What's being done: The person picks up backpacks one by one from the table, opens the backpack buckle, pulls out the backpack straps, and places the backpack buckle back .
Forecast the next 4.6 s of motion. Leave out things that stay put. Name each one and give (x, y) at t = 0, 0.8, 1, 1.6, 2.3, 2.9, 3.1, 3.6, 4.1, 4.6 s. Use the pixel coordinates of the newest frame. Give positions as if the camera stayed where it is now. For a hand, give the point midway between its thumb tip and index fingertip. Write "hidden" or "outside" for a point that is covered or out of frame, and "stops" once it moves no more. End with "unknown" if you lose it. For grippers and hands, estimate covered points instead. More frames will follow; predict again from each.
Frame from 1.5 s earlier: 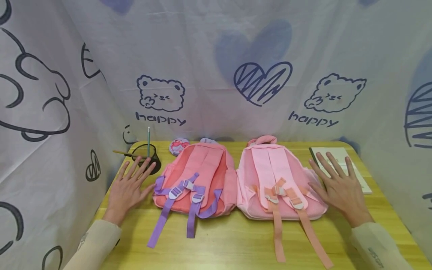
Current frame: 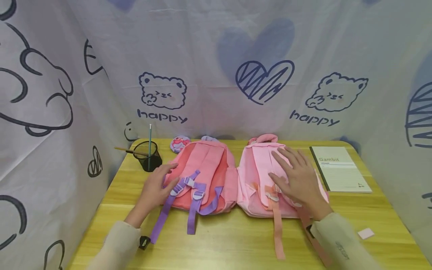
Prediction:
left hand: (179, 170) (189, 177) (189, 178) (190, 179) (190, 179) (189, 177) (188, 178) (191, 179) (192, 180) (193, 182)
right hand: (267, 161) (199, 175) (193, 179) (192, 182) (192, 182) (192, 180) (193, 180) (195, 180) (196, 182) (198, 182)

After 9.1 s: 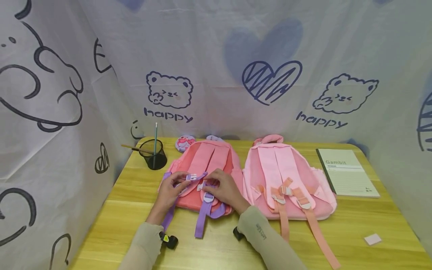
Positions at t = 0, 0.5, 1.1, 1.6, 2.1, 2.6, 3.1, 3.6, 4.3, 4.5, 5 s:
right hand: (203, 180) (197, 175) (195, 177) stops

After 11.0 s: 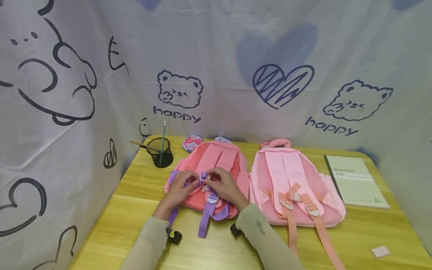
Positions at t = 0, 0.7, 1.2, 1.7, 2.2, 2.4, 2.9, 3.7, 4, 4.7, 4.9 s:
left hand: (199, 178) (198, 180) (199, 178) (199, 179) (197, 180) (197, 180) (202, 173) (206, 167) (208, 169) (202, 169) (202, 169)
right hand: (204, 176) (205, 174) (206, 172) (206, 172) (206, 171) (207, 171) (208, 171) (209, 170) (210, 168) (209, 171) (209, 171)

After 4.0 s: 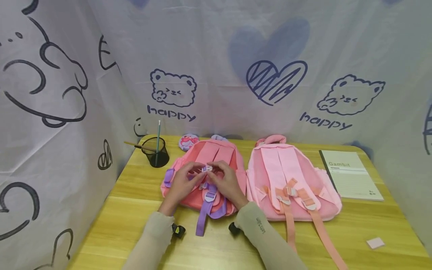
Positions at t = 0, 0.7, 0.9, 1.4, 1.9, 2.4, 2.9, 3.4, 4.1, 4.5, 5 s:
left hand: (204, 168) (198, 168) (198, 167) (199, 168) (200, 170) (200, 170) (202, 172) (199, 172) (199, 175) (197, 176) (201, 174)

